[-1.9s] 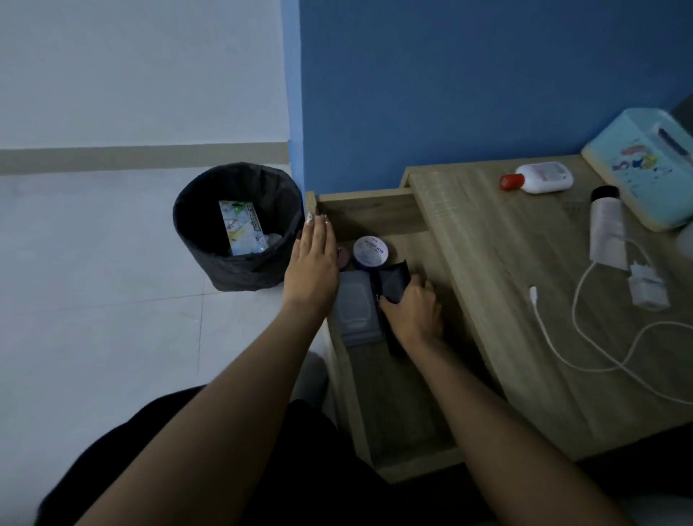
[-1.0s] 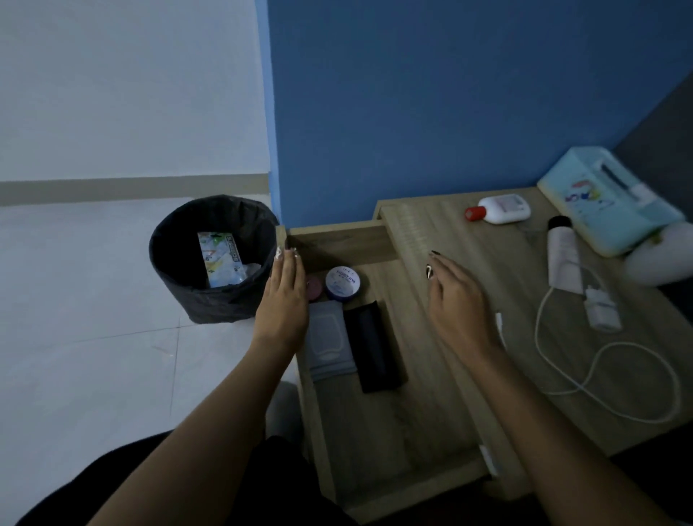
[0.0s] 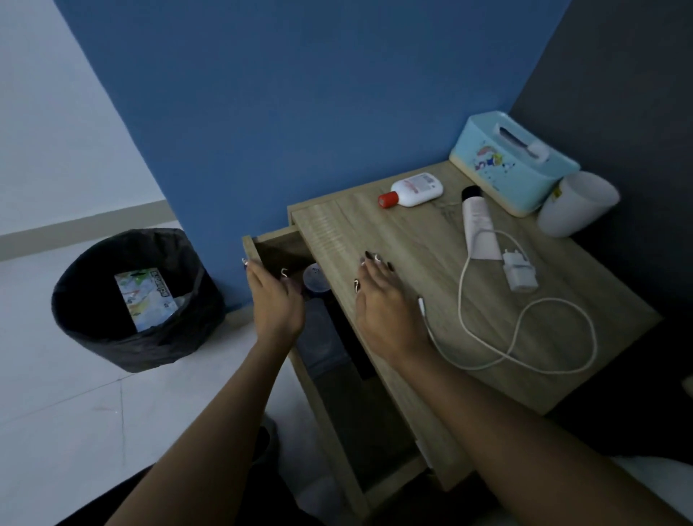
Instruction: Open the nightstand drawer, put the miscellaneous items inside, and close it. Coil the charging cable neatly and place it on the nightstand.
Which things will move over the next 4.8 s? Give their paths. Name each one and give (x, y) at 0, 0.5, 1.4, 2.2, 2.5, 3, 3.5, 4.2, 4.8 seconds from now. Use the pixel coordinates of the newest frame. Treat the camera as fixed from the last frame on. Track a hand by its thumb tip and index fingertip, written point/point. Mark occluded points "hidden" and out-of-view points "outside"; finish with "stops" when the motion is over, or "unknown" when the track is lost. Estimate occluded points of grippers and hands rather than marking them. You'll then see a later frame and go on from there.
wooden nightstand drawer: (336, 374) (358, 354) (357, 347) hidden hidden hidden hidden hidden hidden
white charging cable: (511, 345) (511, 345) (511, 345) (511, 345) (508, 335) (643, 174) outside hidden outside
left hand: (285, 273)/(246, 257) (329, 243)/(289, 236) (346, 253)/(301, 231) (422, 318)/(427, 271) (457, 367)/(457, 328) outside unknown
right hand: (363, 286)/(364, 265) (366, 288)/(367, 267) (360, 294)/(365, 272) (462, 346)/(455, 326) (466, 389)/(468, 361) outside outside unknown

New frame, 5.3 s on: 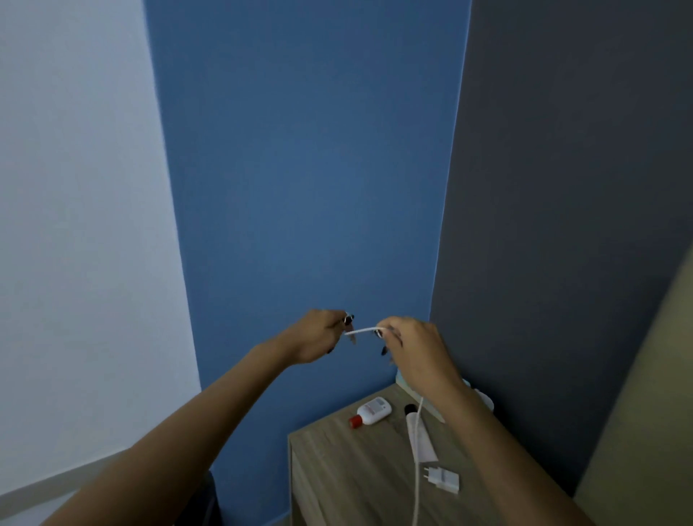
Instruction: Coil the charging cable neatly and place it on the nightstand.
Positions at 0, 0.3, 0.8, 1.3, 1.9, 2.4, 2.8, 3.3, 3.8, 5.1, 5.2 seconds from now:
white charging cable: (366, 330) (370, 306) (355, 288) (361, 307) (340, 268) (378, 324) (352, 307) (354, 312) (360, 305) (357, 313) (354, 311)
left hand: (340, 319)/(346, 336) (367, 308)/(360, 320) (349, 252)/(362, 262) (340, 306)/(334, 340) (348, 273)/(349, 295) (378, 307)/(362, 331) (332, 277)/(327, 300) (335, 281)/(336, 308) (343, 278)/(345, 305) (336, 285)/(342, 306) (336, 284)/(339, 306)
right hand: (385, 326)/(377, 337) (393, 295)/(383, 299) (355, 319)/(340, 308) (396, 294)/(385, 299) (337, 342)/(324, 349) (392, 295)/(379, 288) (357, 329)/(354, 349) (379, 313)/(378, 312) (360, 314)/(380, 304) (377, 332)/(358, 322) (373, 338)/(359, 326)

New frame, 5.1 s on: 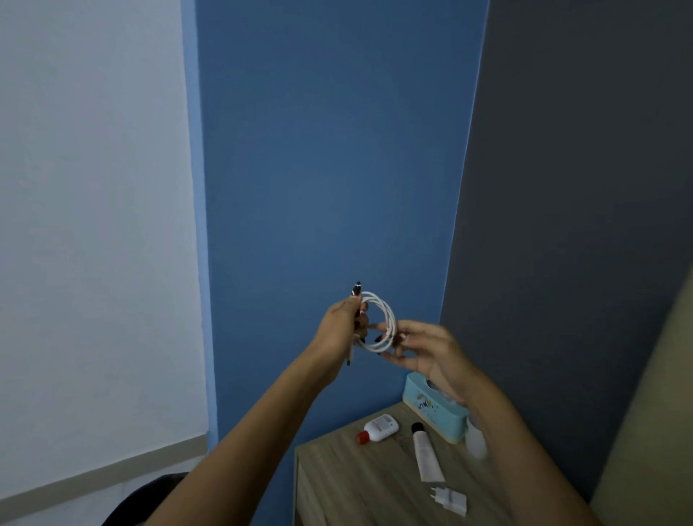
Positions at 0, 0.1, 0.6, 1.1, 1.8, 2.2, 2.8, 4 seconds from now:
white charging cable: (376, 322) (374, 321) (365, 321) (382, 330) (378, 346) (380, 341) (400, 357) (477, 453)
left hand: (357, 296)/(363, 315) (357, 295)/(361, 315) (349, 286)/(347, 313) (367, 295)/(373, 324) (368, 310)/(371, 338) (369, 308)/(368, 326) (397, 321)/(395, 346) (439, 429)/(448, 424)
right hand: (395, 340)/(377, 331) (391, 346)/(378, 334) (388, 349)/(374, 367) (378, 338)/(388, 316) (386, 357)/(375, 358) (388, 354)/(384, 356) (410, 357)/(400, 356) (490, 456)/(489, 444)

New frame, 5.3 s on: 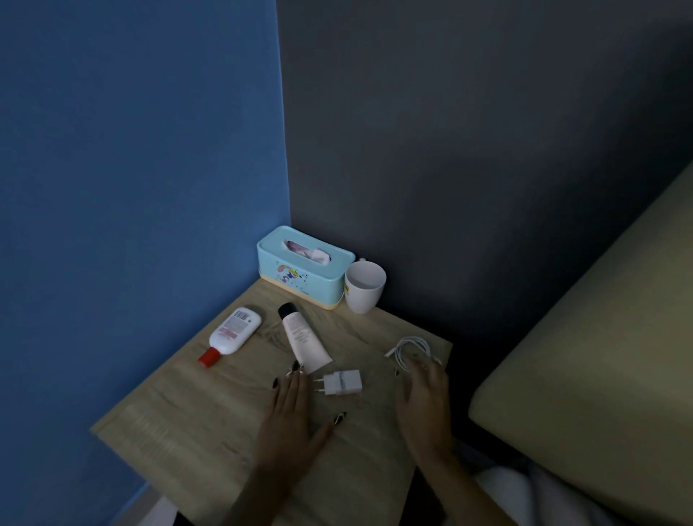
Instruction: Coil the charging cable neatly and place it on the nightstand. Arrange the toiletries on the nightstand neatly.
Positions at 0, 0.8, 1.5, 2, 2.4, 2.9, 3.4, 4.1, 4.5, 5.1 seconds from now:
white charger plug: (342, 382) (342, 382) (376, 327) stops
pale pink tube with black cap: (304, 339) (304, 339) (304, 339) (304, 339) (304, 339) (304, 339) (299, 334) (299, 320) (299, 314) (310, 313)
left hand: (335, 415)/(302, 366) (338, 419)/(311, 369) (381, 334)/(365, 304) (382, 332)/(360, 307) (386, 335)/(363, 310) (315, 358)/(305, 344) (239, 346)/(200, 316) (233, 325)/(216, 318) (223, 319)/(217, 310) (247, 347)/(206, 331)
right hand: (401, 383)/(406, 366) (381, 412)/(386, 398) (380, 407)/(382, 395) (381, 415)/(386, 389) (382, 418)/(387, 391) (381, 412)/(382, 407) (284, 358)/(317, 325) (281, 319)/(307, 311) (297, 310)/(305, 294) (320, 336)/(332, 328)

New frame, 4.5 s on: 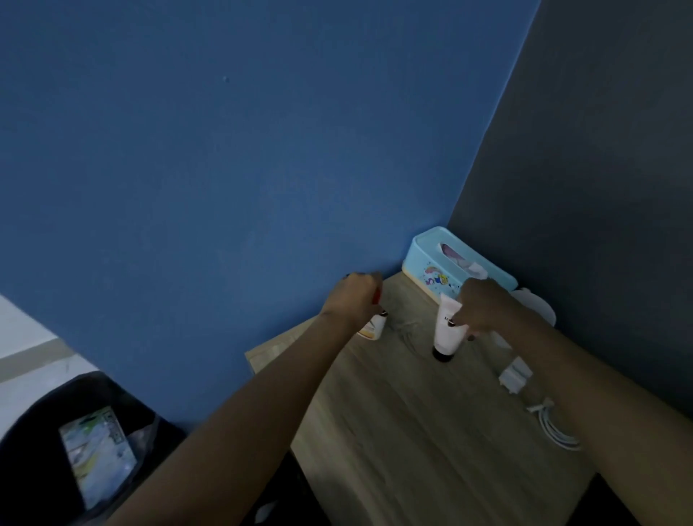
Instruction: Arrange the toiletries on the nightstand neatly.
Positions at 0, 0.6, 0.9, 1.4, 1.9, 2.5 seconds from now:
white bottle with red cap: (374, 318) (370, 315) (372, 316) (399, 280) (405, 272) (406, 273)
pale pink tube with black cap: (449, 328) (460, 331) (460, 333) (439, 292) (446, 284) (447, 284)
left hand: (376, 305)/(372, 294) (388, 340)/(352, 309) (388, 335)/(354, 309) (405, 304)/(384, 279) (411, 295)/(391, 268) (413, 297)/(389, 268)
right hand: (448, 323)/(463, 310) (466, 359)/(480, 355) (442, 359)/(453, 344) (428, 317)/(437, 305) (434, 312)/(443, 305) (433, 312)/(445, 304)

